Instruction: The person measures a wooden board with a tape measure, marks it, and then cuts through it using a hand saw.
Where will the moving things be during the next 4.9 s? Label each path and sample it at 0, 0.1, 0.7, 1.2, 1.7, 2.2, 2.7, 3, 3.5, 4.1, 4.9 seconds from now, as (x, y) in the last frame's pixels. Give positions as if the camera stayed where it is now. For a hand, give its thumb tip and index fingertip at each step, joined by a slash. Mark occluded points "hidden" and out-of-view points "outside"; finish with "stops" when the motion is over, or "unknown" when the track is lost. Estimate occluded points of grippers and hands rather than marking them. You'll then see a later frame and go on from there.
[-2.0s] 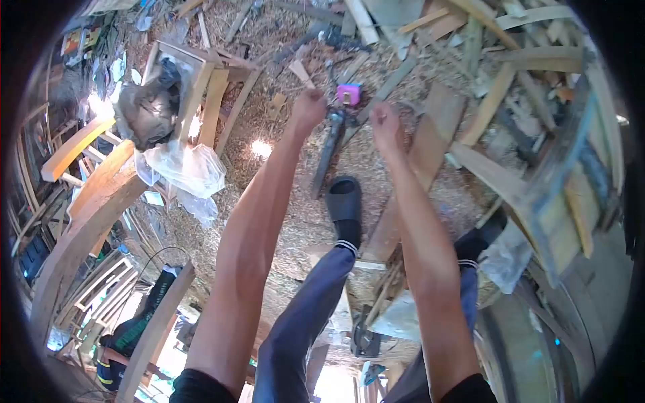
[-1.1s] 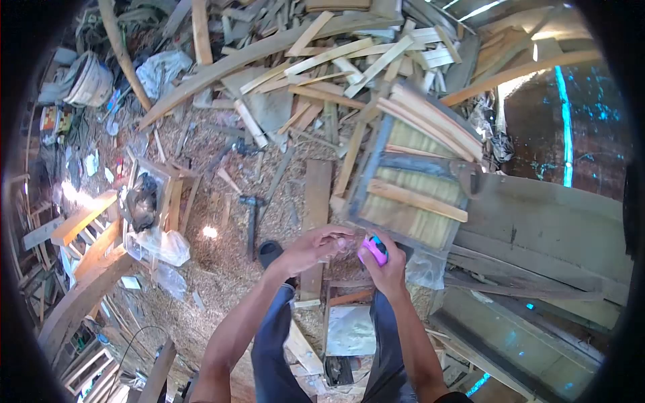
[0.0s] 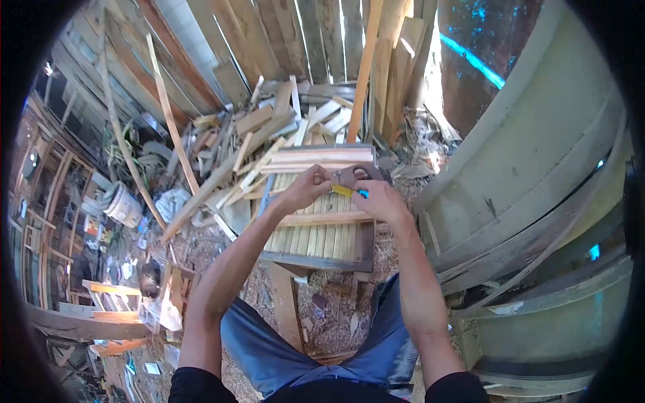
pink and blue tape measure: (362, 193) (366, 191) (373, 184) (313, 175) (309, 173) (287, 180) (281, 184) (302, 192) (358, 216) (351, 226) (350, 223)
short wooden board: (322, 219) (322, 219) (316, 187) (304, 179) (308, 182) (289, 195) (279, 196) (280, 181) (309, 212) (313, 232) (313, 235)
left hand: (335, 182)/(328, 178) (340, 178)/(336, 169) (339, 191)/(338, 179) (295, 161)/(297, 149) (300, 160)/(303, 149) (264, 152)/(266, 151) (245, 147)/(243, 151) (225, 144)/(229, 151) (252, 189)/(256, 190) (271, 237)/(271, 222) (265, 236)/(268, 224)
right hand: (357, 196)/(357, 189) (360, 192)/(361, 187) (371, 172)/(373, 169) (312, 159)/(317, 158) (310, 155)/(312, 154) (275, 168)/(279, 169) (269, 172)/(277, 168) (287, 189)/(297, 177) (350, 215)/(353, 213) (354, 224)/(356, 227) (349, 226)/(349, 223)

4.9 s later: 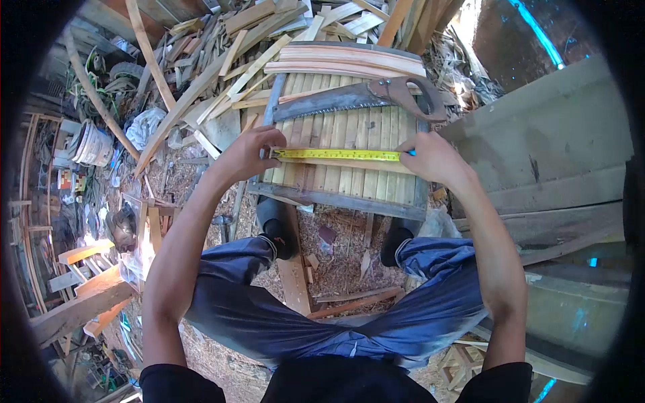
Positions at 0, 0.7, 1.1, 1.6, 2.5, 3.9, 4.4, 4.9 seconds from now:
pink and blue tape measure: (409, 155) (443, 148) (451, 162) (446, 154) (414, 151) (403, 154) (405, 155) (409, 155)
short wooden board: (343, 162) (357, 156) (358, 158) (360, 157) (351, 158) (347, 158) stops
right hand: (405, 158)/(401, 153) (438, 151)/(445, 145) (442, 161)/(453, 157) (438, 150)/(452, 149) (400, 144)/(415, 149) (403, 165)/(398, 143) (406, 166)/(400, 145) (410, 165)/(409, 150)

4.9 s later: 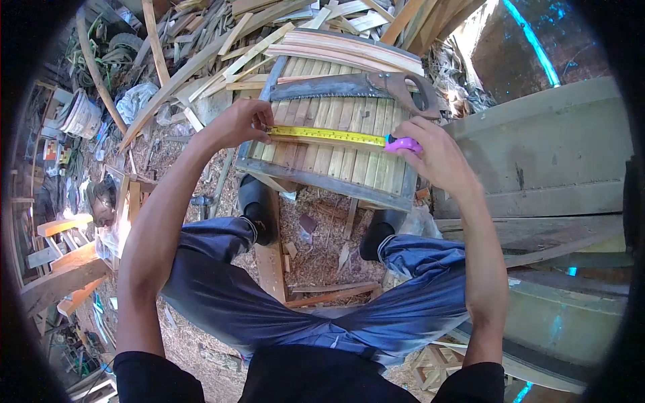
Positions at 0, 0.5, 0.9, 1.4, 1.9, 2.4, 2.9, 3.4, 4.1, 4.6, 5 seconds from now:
left hand: (267, 142)/(266, 126) (269, 143)/(267, 127) (268, 141)/(267, 126) (269, 140)/(267, 126) (269, 141)/(268, 126) (261, 139)/(269, 123) (265, 138)/(270, 124) (264, 137)/(268, 126) (266, 138)/(274, 126) (287, 146)/(303, 117) (287, 143)/(290, 121)
right hand: (402, 153)/(403, 138) (413, 155)/(410, 141) (411, 152)/(407, 139) (409, 150)/(405, 138) (415, 155)/(399, 138) (398, 154)/(402, 134) (394, 151)/(388, 132) (405, 152)/(401, 135) stops

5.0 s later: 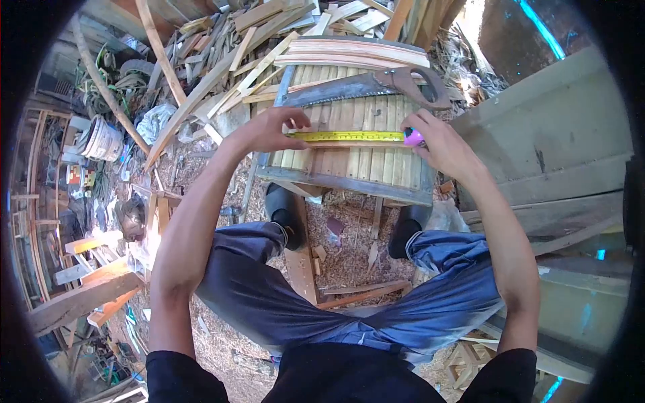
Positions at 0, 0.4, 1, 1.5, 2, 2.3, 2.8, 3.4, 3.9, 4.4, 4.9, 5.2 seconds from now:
pink and blue tape measure: (413, 137) (410, 136) (409, 140) (410, 141) (413, 131) (417, 113) (404, 102) (431, 131) (430, 132) (426, 143) (397, 140) (389, 59)
short wooden board: (353, 144) (359, 141) (364, 140) (361, 141) (348, 118) (346, 89) (332, 83) (321, 88) (323, 120) (336, 126) (340, 117) (328, 115)
left hand: (303, 148)/(304, 127) (398, 146)/(392, 129) (395, 148)/(390, 132) (394, 149)/(390, 134) (283, 100)/(277, 113) (282, 78)/(286, 88) (256, 61)/(265, 63) (239, 58)/(245, 60) (251, 121)/(245, 124) (272, 127)/(266, 124) (352, 128)/(349, 119) (373, 82)/(385, 102)
right hand: (419, 149)/(410, 129) (418, 149)/(410, 128) (417, 150)/(410, 129) (418, 150)/(412, 130) (416, 140)/(408, 121) (421, 123)/(413, 100) (409, 114)/(405, 92) (427, 120)/(429, 108) (416, 129)/(421, 116) (407, 146)/(409, 129) (405, 167)/(405, 132) (395, 50)/(389, 40)

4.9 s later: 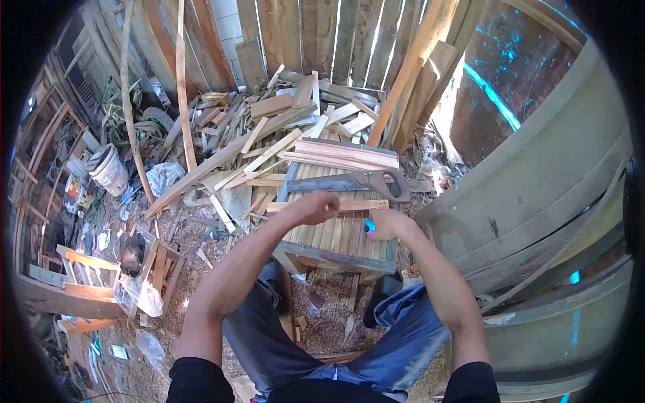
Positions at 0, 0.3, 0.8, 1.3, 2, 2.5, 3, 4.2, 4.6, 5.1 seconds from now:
pink and blue tape measure: (370, 226) (366, 165) (329, 167) (311, 182) (328, 189) stops
short wooden board: (331, 206) (324, 203) (324, 203) (324, 203) (355, 217) (384, 233) (397, 249) (404, 243) (399, 241) (397, 238)
hand saw with brown handle: (351, 181) (351, 181) (351, 181) (362, 180) (418, 204) (465, 200) (497, 221) (436, 244) (433, 249) (418, 243)
left hand: (337, 214)/(336, 208) (353, 183)/(361, 197) (317, 159)/(322, 167) (303, 190)/(301, 175) (334, 222)/(343, 210) (362, 225)/(369, 210) (378, 237)/(387, 224) (391, 230)/(394, 224) (390, 238)/(392, 224) (389, 225)/(391, 220)
right hand: (374, 244)/(376, 219) (368, 163)/(366, 153) (321, 180)/(331, 162) (387, 185)/(401, 173) (463, 210)/(461, 207) (490, 214)/(480, 217) (507, 258)/(493, 276) (438, 278)/(436, 286) (435, 277)/(435, 284) (426, 278)/(431, 285)

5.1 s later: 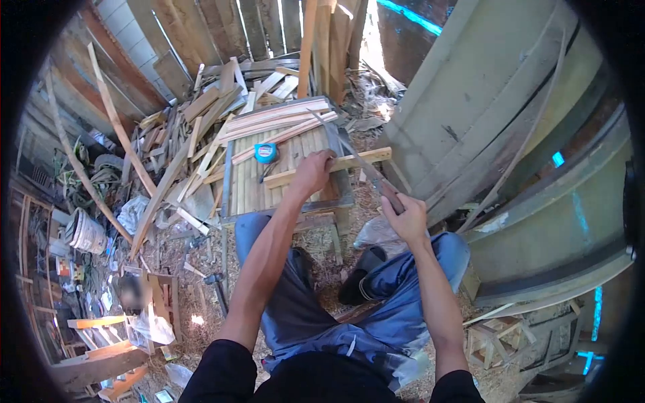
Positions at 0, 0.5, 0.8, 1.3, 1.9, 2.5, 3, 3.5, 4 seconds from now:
hand saw with brown handle: (363, 166) (361, 167) (361, 168) (367, 168) (366, 167) (366, 167) (370, 165) (387, 155) (369, 171)
left hand: (332, 162)/(333, 157) (334, 167)/(331, 157) (335, 172)/(331, 159) (336, 172)/(331, 160) (340, 172)/(335, 160) (340, 171)/(335, 160) (344, 172)/(339, 156) (361, 167)/(353, 151) (358, 169)/(352, 162)
right hand: (384, 199)/(394, 205) (382, 199)/(392, 205) (382, 200)/(392, 205) (384, 197)/(394, 203) (383, 195)/(393, 203) (382, 195)/(391, 202) (384, 193)/(391, 202) (402, 189)/(399, 197) (381, 212)/(384, 227)

